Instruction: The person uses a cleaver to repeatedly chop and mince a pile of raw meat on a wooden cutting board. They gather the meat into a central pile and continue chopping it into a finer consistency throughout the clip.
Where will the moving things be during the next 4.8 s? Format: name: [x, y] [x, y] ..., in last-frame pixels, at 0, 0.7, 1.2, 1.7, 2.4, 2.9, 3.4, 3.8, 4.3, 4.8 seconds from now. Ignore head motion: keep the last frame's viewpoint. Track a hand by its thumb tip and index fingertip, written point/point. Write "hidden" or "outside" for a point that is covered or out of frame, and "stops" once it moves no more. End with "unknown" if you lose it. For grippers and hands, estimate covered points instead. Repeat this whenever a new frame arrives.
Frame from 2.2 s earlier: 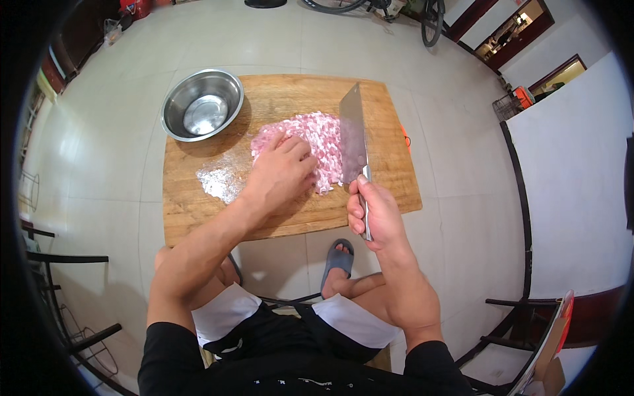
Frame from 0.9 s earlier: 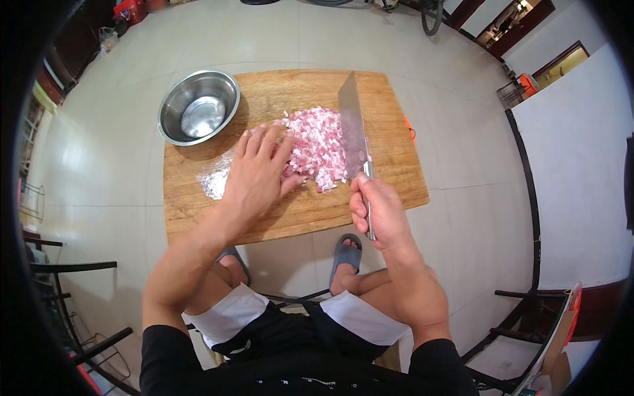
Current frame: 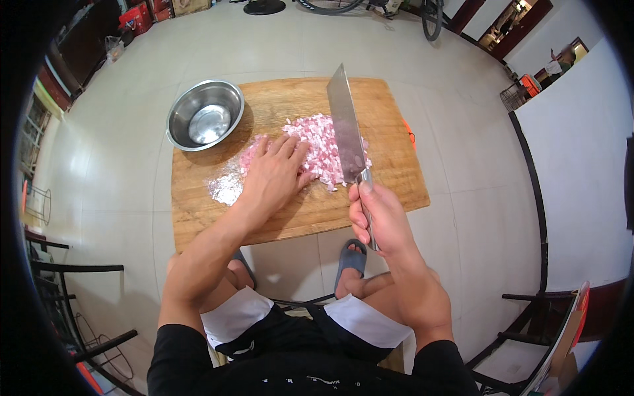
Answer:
steel cleaver: [348, 131] [318, 149] [311, 146] [314, 144] [339, 112] [331, 122] [331, 126] [343, 114] [338, 109] [323, 123]
left hand: [308, 174]/[304, 145] [292, 183]/[299, 169] [291, 186]/[297, 169] [291, 186]/[298, 167] [291, 187]/[297, 170] [290, 188]/[297, 170] [290, 189]/[297, 169] [290, 189]/[298, 169] [290, 189]/[297, 170] [284, 178]/[284, 171]
right hand: [362, 180]/[350, 200] [338, 179]/[331, 199] [336, 180]/[330, 199] [341, 178]/[335, 200] [355, 180]/[344, 199] [358, 181]/[346, 202] [346, 184]/[337, 205] [357, 173]/[344, 196] [356, 170]/[341, 193] [341, 172]/[332, 195]

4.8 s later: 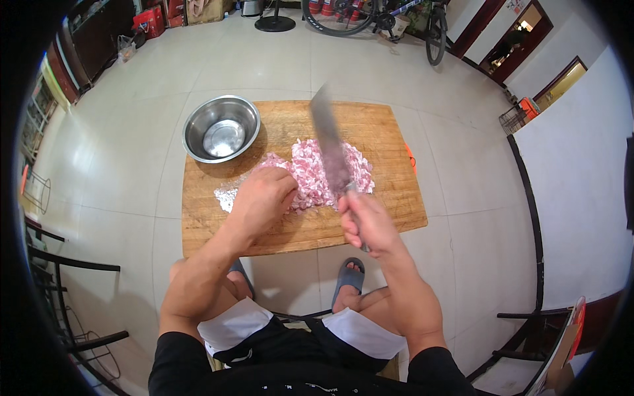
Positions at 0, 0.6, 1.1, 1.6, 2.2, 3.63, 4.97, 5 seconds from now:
steel cleaver: [331, 147] [315, 167] [314, 159] [317, 155] [331, 130] [307, 159] [313, 173] [312, 174]
left hand: [292, 195]/[292, 189] [289, 190]/[287, 183] [287, 192]/[285, 183] [283, 191]/[282, 184] [282, 189]/[280, 183] [265, 210]/[268, 192] [273, 209]/[276, 183] [273, 210]/[276, 184]
right hand: [346, 192]/[337, 213] [340, 191]/[332, 213] [338, 193]/[332, 215] [342, 185]/[334, 209] [352, 187]/[339, 210] [330, 211]/[322, 233] [333, 204]/[327, 225] [332, 203]/[325, 224]

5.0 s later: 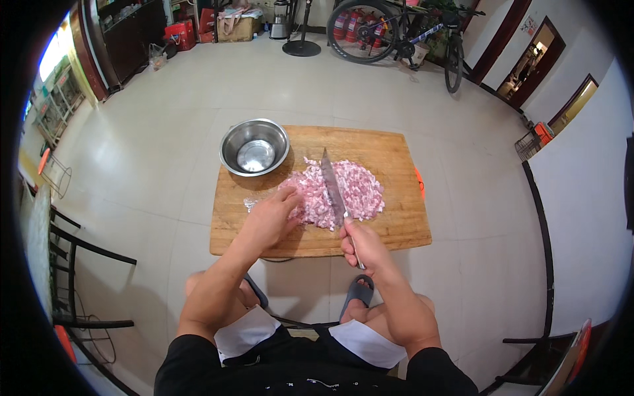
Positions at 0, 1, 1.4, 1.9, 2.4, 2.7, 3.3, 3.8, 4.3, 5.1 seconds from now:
steel cleaver: [333, 190] [335, 183] [334, 192] [326, 187] [328, 192] [342, 180] [327, 183] [330, 182] [327, 179] [322, 185]
left hand: [297, 219]/[301, 197] [291, 229]/[295, 203] [298, 221]/[303, 199] [292, 216]/[298, 197] [293, 222]/[297, 207] [289, 226]/[294, 208] [292, 224]/[296, 208] [294, 222]/[297, 208] stops

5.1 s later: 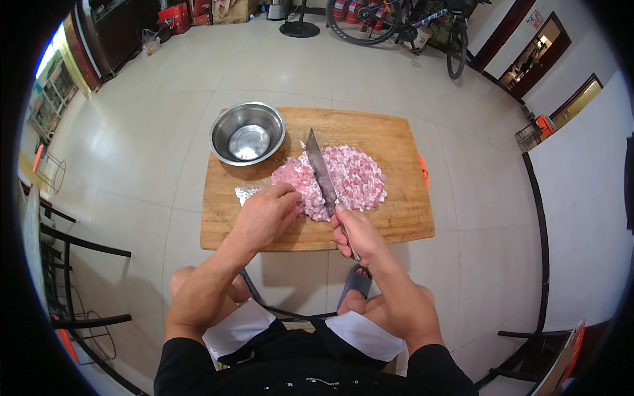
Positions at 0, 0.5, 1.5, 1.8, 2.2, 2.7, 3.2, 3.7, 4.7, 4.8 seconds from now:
steel cleaver: [321, 175] [316, 173] [331, 175] [333, 176] [351, 168] [337, 183] [349, 169] [363, 164] [364, 164] [370, 164]
left hand: [298, 210]/[298, 199] [298, 210]/[299, 196] [287, 207]/[289, 181] [288, 211]/[291, 183] [287, 210]/[288, 184] [289, 211]/[291, 187] [283, 209]/[286, 185] stops
right hand: [339, 204]/[333, 226] [334, 203]/[328, 226] [356, 201]/[350, 219] [358, 202]/[355, 219] [374, 193]/[369, 210] [360, 211]/[358, 230] [368, 195]/[366, 214] [383, 187]/[379, 205] [387, 189]/[383, 207] [389, 196]/[386, 213]

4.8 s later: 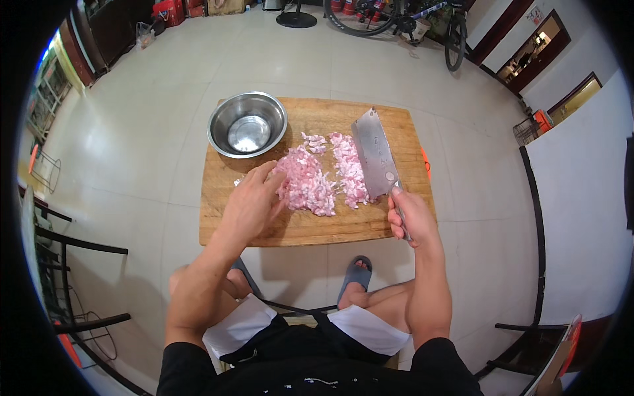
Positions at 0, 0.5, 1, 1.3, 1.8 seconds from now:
steel cleaver: [374, 156] [359, 166] [373, 151] stops
left hand: [281, 199]/[283, 176] [290, 192]/[289, 168] [308, 148]/[308, 133] [326, 148]/[320, 148] [322, 220]/[335, 203]

